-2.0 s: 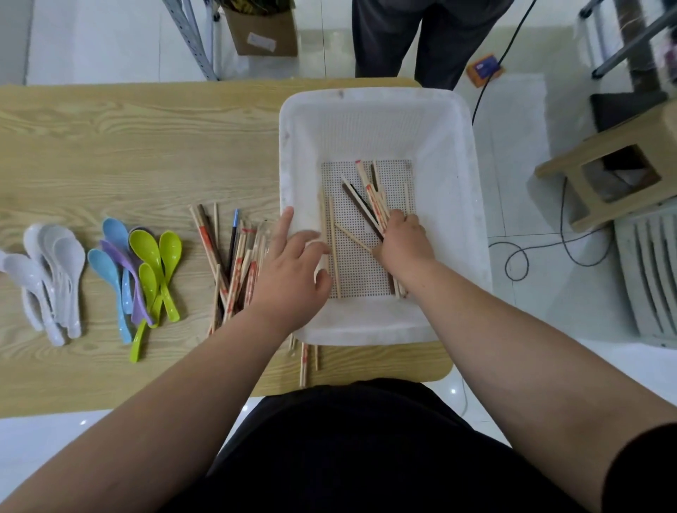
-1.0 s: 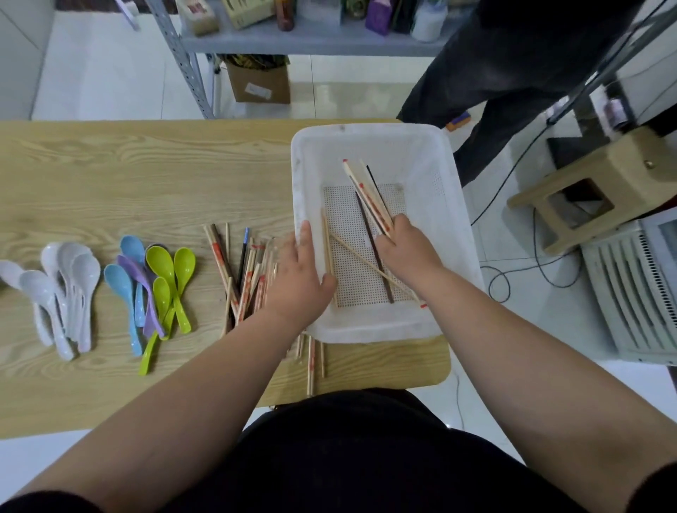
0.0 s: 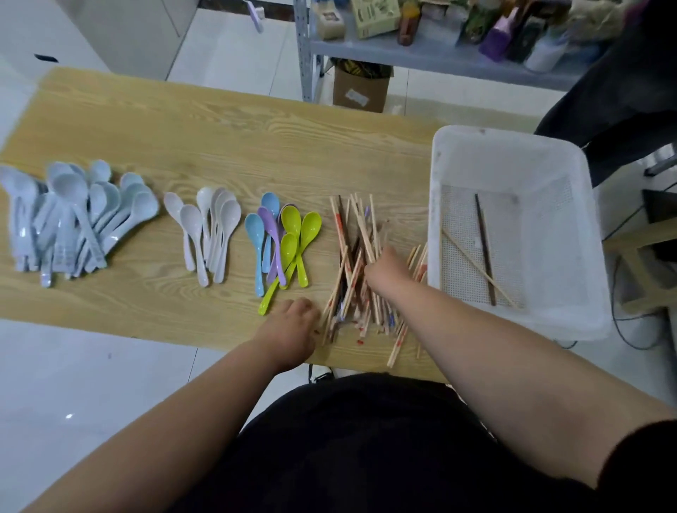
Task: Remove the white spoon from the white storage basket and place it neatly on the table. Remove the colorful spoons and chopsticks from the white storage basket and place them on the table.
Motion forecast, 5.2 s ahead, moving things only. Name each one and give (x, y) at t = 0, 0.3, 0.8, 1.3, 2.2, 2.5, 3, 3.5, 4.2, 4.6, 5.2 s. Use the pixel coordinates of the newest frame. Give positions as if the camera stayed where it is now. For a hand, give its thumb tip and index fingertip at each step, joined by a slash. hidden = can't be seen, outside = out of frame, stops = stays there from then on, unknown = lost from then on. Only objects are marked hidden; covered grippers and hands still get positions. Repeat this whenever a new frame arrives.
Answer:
small bunch of dark and light chopsticks: (484, 252) (484, 252) (485, 242) (476, 245) (456, 236) (465, 247) (477, 237) (394, 208) (360, 258) stops
left hand: (312, 334)/(317, 306) (317, 325)/(318, 301) (437, 267)/(442, 233) (464, 273)/(457, 253) (457, 267)/(458, 249) (454, 267)/(457, 251) (443, 266)/(444, 248) (331, 314)/(329, 298) (301, 349)/(309, 316) (327, 319)/(324, 301) (376, 323)/(374, 283)
right hand: (372, 266)/(385, 251) (371, 271)/(369, 251) (484, 277)/(486, 264) (466, 271)/(488, 254) (468, 268)/(472, 249) (485, 274)/(486, 263) (490, 251)/(492, 254) (399, 231)/(397, 233) (385, 287)/(375, 255) (393, 296)/(376, 277) (466, 324)/(459, 303)

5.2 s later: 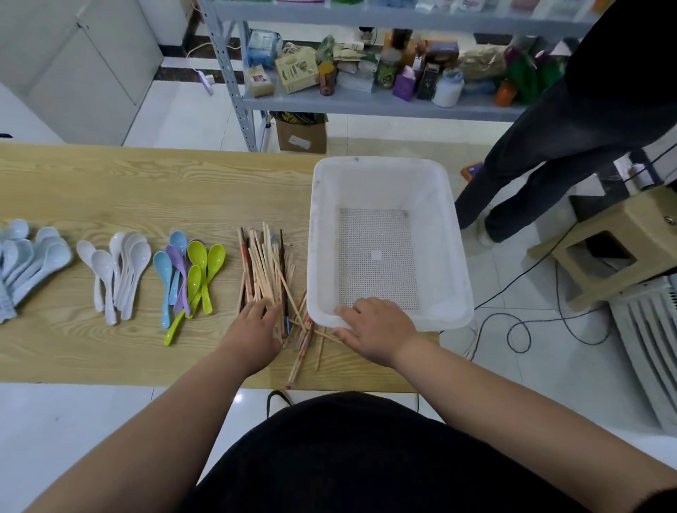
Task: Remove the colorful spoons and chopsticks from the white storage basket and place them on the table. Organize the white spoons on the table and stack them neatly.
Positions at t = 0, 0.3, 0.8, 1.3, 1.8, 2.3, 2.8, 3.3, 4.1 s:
left hand: (273, 340)/(274, 303) (273, 355)/(271, 318) (159, 477)/(154, 436) outside outside outside outside outside outside
right hand: (337, 327)/(343, 310) (338, 330)/(333, 298) (211, 442)/(200, 418) outside outside outside outside outside outside

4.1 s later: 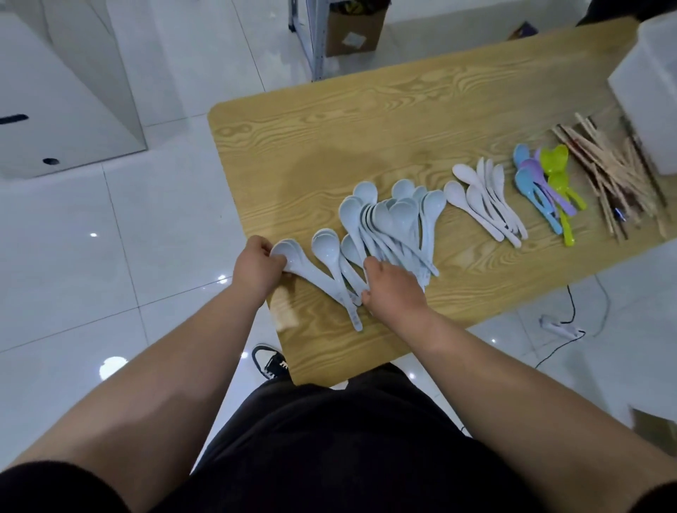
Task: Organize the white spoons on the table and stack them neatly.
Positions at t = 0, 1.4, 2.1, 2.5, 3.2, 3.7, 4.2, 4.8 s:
stack of white spoons: (312, 273) (356, 290) (357, 309) (344, 308) (330, 164) (318, 156) stops
left hand: (276, 259)/(271, 254) (329, 251)/(346, 258) (322, 257)/(310, 249) (313, 326)/(325, 295) (310, 172)/(311, 159) (304, 160)/(294, 146) (302, 156)/(284, 133) (312, 159)/(280, 132)
right hand: (364, 287)/(370, 271) (394, 285)/(366, 255) (384, 309)/(370, 349) (386, 319)/(395, 318) (364, 163)/(358, 153) (349, 147)/(343, 134) (349, 141)/(340, 123) (349, 156)/(339, 127)

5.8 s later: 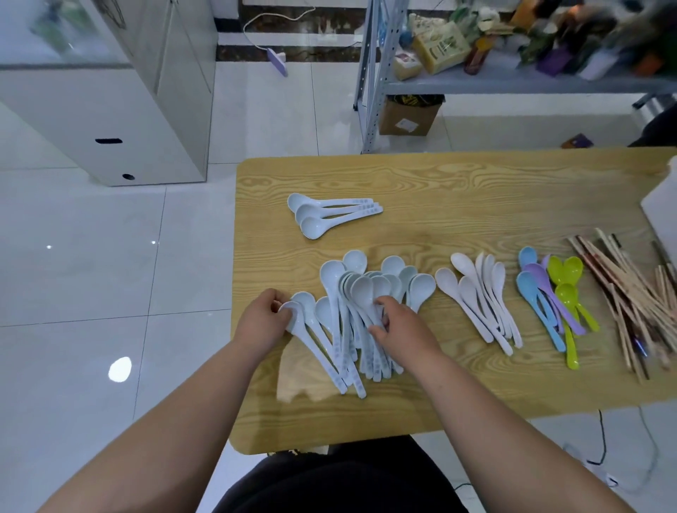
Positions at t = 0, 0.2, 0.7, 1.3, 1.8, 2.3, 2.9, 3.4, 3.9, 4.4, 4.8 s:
stack of white spoons: (313, 346) (299, 352) (299, 367) (306, 382) (319, 365) (313, 357) (326, 305) (337, 226) (331, 228) (327, 221) (330, 222)
white plastic spoon: (378, 320) (377, 318) (301, 365) (313, 378) hidden hidden hidden hidden hidden hidden hidden
white plastic spoon: hidden hidden (363, 329) (364, 325) (317, 353) (318, 353) hidden hidden hidden hidden hidden
left hand: (286, 310)/(290, 307) (268, 312)/(281, 308) (273, 307)/(293, 309) (278, 321)/(284, 324) (278, 302)/(297, 305) (286, 312)/(285, 302) (292, 310)/(305, 300) (312, 234)/(315, 220) (310, 230)/(303, 221) (311, 222)/(289, 187) (311, 224)/(304, 200)
right hand: (370, 322)/(376, 300) (375, 326)/(376, 310) (300, 373)/(288, 353) (370, 334)/(366, 312) (325, 356)/(308, 329) (315, 391)/(319, 372) (346, 311)/(365, 310) (355, 230)/(355, 213) (342, 229)/(335, 204) (346, 224)/(337, 206) (348, 224)/(353, 201)

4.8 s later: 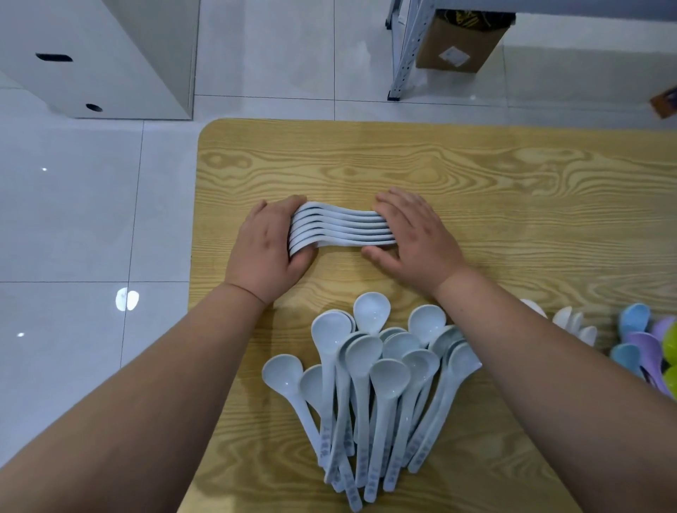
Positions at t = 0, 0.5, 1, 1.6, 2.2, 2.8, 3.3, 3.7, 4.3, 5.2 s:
stack of white spoons: (338, 235) (340, 233) (340, 242) (336, 251) (355, 246) stops
stack of white spoons: (307, 419) (307, 419) (307, 419) (307, 419) (307, 419) (299, 434) (252, 495) outside outside outside
white plastic spoon: (380, 425) (380, 425) (380, 425) (380, 425) (380, 425) (394, 410) (370, 457) (281, 512) (299, 494) hidden
left hand: (310, 240)/(301, 200) (309, 235)/(297, 198) (316, 257)/(300, 203) (309, 256)/(294, 200) (282, 359)/(285, 327) (255, 395)/(264, 386) (203, 445)/(217, 446) (236, 462)/(263, 451) (256, 441)/(256, 425) (222, 510)/(233, 476)
right hand: (366, 244)/(377, 202) (365, 240)/(375, 200) (365, 249)/(372, 197) (353, 258)/(358, 203) (364, 367)/(354, 341) (396, 441)/(404, 388) (367, 498)/(358, 456) outside (367, 423)/(374, 392) outside

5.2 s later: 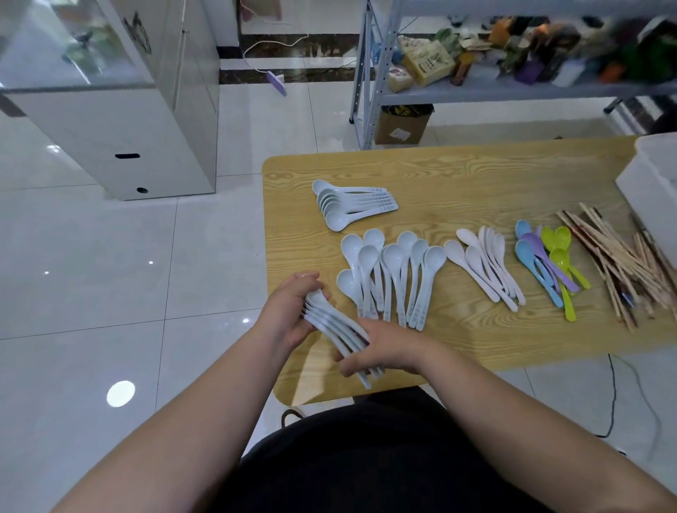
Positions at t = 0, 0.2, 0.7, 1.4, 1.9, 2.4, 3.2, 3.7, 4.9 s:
stack of white spoons: (353, 195) (353, 195) (353, 195) (353, 195) (345, 191) (338, 191) (345, 188) stops
stack of white spoons: (359, 212) (359, 212) (359, 212) (359, 212) (347, 207) stops
stack of white spoons: (342, 334) (346, 329) (389, 266) (360, 213) (352, 220) (350, 220) (346, 219) (344, 221) (345, 226)
left hand: (320, 286)/(321, 277) (325, 276)/(327, 274) (361, 274)/(367, 260) (341, 220)/(340, 205) (334, 227)/(325, 216) (334, 232)/(324, 210) (332, 229)/(316, 214) (331, 226)/(319, 215) (331, 233)/(322, 217)
right hand: (339, 366)/(339, 343) (348, 361)/(341, 355) (411, 264)/(399, 257) (373, 214)/(371, 203) (364, 221)/(357, 205) (357, 224)/(348, 188) (355, 218)/(359, 213) (357, 227)/(349, 216) (345, 229)/(340, 217)

